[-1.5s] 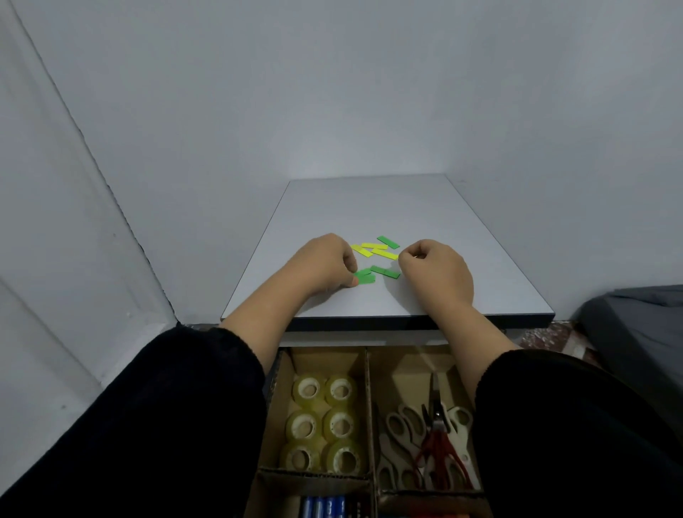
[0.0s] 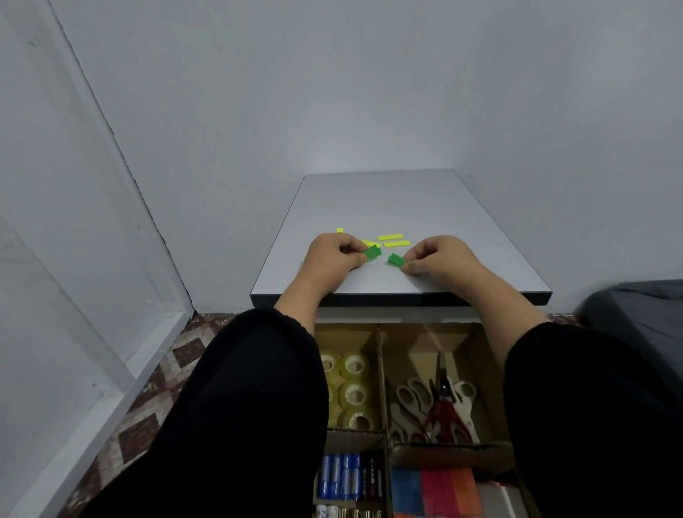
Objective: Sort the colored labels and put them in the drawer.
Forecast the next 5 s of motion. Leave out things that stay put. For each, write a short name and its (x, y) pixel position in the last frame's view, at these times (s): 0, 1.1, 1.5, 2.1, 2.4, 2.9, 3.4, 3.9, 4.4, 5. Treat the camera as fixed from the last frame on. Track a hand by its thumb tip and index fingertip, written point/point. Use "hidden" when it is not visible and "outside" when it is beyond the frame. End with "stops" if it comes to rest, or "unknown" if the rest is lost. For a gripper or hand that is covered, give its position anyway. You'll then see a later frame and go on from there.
green label pad: (397, 260) (498, 512) outside outside outside outside outside outside outside outside
green label pad: (372, 252) (407, 413) (499, 508) (496, 517) stops
left hand: (362, 259)/(366, 253) (395, 427)/(400, 415) (488, 485)/(502, 485) (486, 490)/(506, 491) (396, 459)/(420, 453) (389, 441)/(405, 437) (391, 446)/(409, 443) (393, 446)/(410, 445) stops
right hand: (402, 267)/(404, 263) (516, 502)/(508, 502) (550, 461)/(546, 468) (545, 469)/(536, 469) (515, 501)/(516, 516) (509, 501)/(509, 511) outside/(430, 499) outside/(426, 512) outside outside/(413, 516)

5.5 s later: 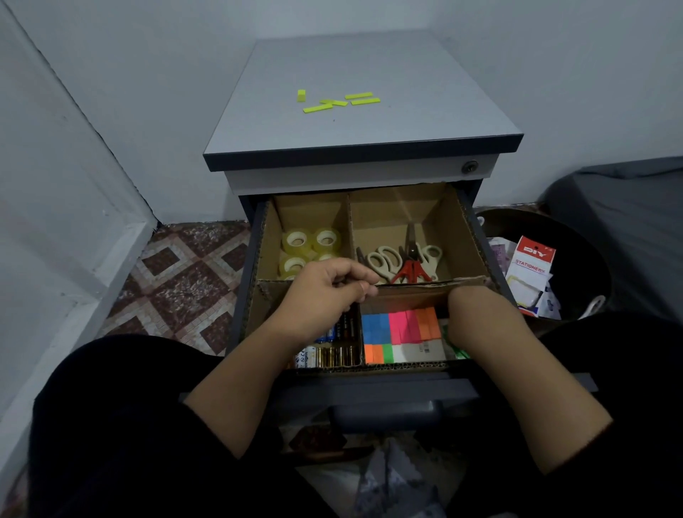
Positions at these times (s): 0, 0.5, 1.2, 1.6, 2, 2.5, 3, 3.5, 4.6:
green label pad: (453, 339) (453, 339) (397, 351) stops
green label pad: hidden hidden hidden hidden (450, 344) (450, 345) (412, 350) (409, 352) (407, 353)
right hand: (458, 316)/(454, 320) (459, 315)/(461, 320) (396, 343)/(395, 344) (400, 345)/(396, 338) (456, 311)/(451, 315) (449, 318)/(450, 323) (419, 338)/(409, 334) (409, 335)/(402, 336) (448, 316)/(449, 321)

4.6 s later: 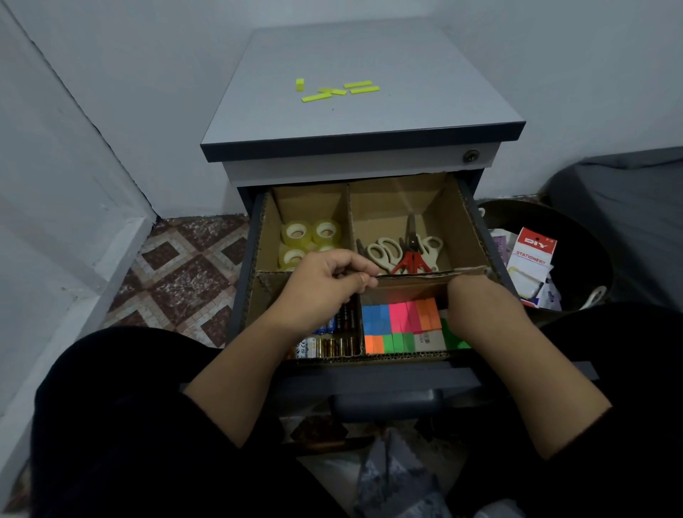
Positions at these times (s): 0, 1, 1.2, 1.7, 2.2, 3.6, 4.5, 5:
green label pad: (451, 336) (387, 340) (387, 342) (388, 343) hidden (396, 343) stops
left hand: (365, 275)/(381, 270) (365, 275)/(380, 270) (366, 274)/(382, 270) (370, 304)/(391, 315) (391, 318)/(395, 325) (381, 296)/(391, 307) (370, 292)/(382, 301) (374, 294)/(384, 305)
right hand: (448, 306)/(449, 311) (388, 324)/(384, 327) (386, 329)/(383, 329) (387, 341)/(383, 333) (388, 325)/(384, 327) (409, 321)/(403, 322) (450, 311)/(447, 315) (448, 310)/(447, 313)

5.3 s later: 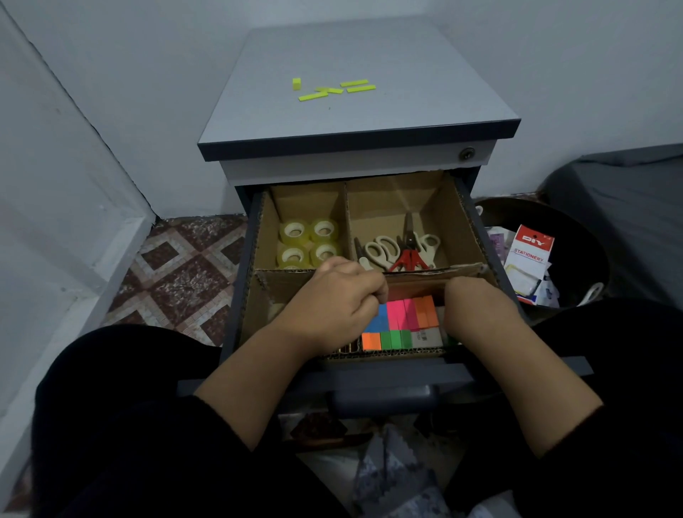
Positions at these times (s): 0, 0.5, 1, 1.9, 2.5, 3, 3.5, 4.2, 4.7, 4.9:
left hand: (369, 292)/(381, 302) (369, 291)/(381, 302) (369, 293)/(381, 303) (373, 298)/(383, 310) (373, 305)/(387, 313) (387, 317)/(398, 330) (390, 321)/(397, 333) (356, 289)/(377, 290) (398, 309)/(405, 300) (402, 312)/(402, 304)
right hand: (456, 309)/(450, 310) (454, 311)/(449, 312) (448, 310)/(444, 315) (409, 320)/(408, 325) (414, 332)/(403, 326) (408, 335)/(402, 328) (408, 335)/(399, 325) (403, 333)/(391, 320) (400, 313)/(389, 301) (404, 313)/(388, 301)

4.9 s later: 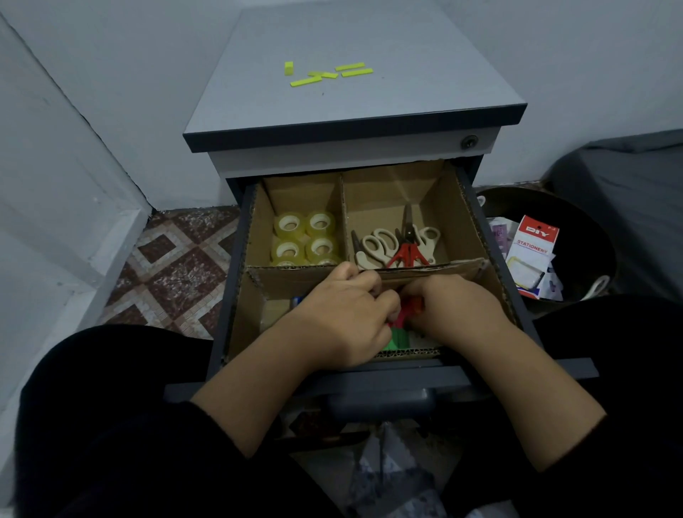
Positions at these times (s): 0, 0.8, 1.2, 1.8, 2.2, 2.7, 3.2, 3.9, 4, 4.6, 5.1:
left hand: (399, 311)/(399, 302) (403, 301)/(414, 290) (404, 305)/(409, 294) (403, 307)/(415, 294) (404, 308)/(413, 298) (398, 298)/(412, 290) (419, 302)/(420, 289) (419, 306)/(421, 290) (418, 305)/(421, 290) (376, 284)/(400, 283) (401, 303)/(404, 292)
right hand: (401, 310)/(386, 297) (402, 311)/(398, 297) (407, 312)/(397, 300) (426, 308)/(405, 290) (426, 308)/(401, 291) (451, 297)/(443, 304) (438, 295)/(436, 304) (437, 295)/(437, 302) (436, 295)/(438, 303) (447, 295)/(438, 302) (412, 308)/(396, 296)

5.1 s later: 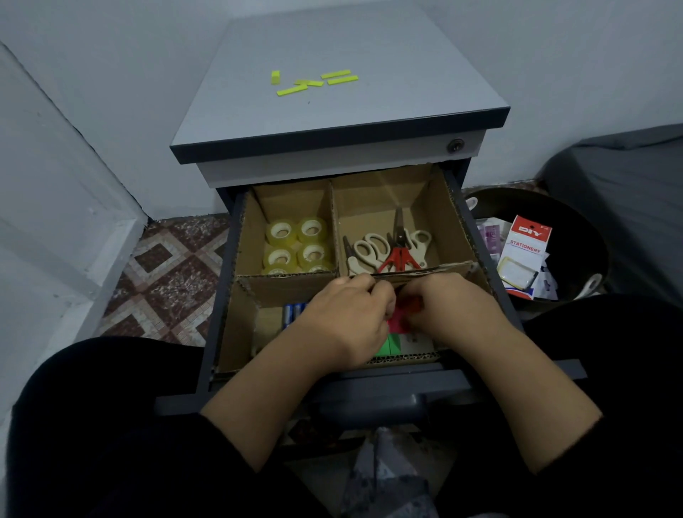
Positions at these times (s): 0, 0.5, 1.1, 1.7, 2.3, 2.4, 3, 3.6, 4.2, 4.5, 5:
left hand: (390, 308)/(394, 297) (389, 309)/(395, 299) (369, 301)/(388, 301) (330, 272)/(350, 271) (333, 273)/(354, 271) (333, 272)/(354, 271) (332, 272)/(352, 273) (333, 273)/(353, 274) (333, 274)/(353, 276) (335, 277)/(355, 274) (289, 160)/(305, 117)
right hand: (402, 313)/(387, 301) (402, 315)/(387, 305) (397, 313)/(380, 305) (386, 326)/(360, 312) (387, 330)/(368, 337) (387, 329)/(367, 336) (390, 328)/(380, 329) (399, 321)/(385, 324) (402, 323)/(385, 332) (391, 307)/(379, 309) (354, 163)/(347, 164)

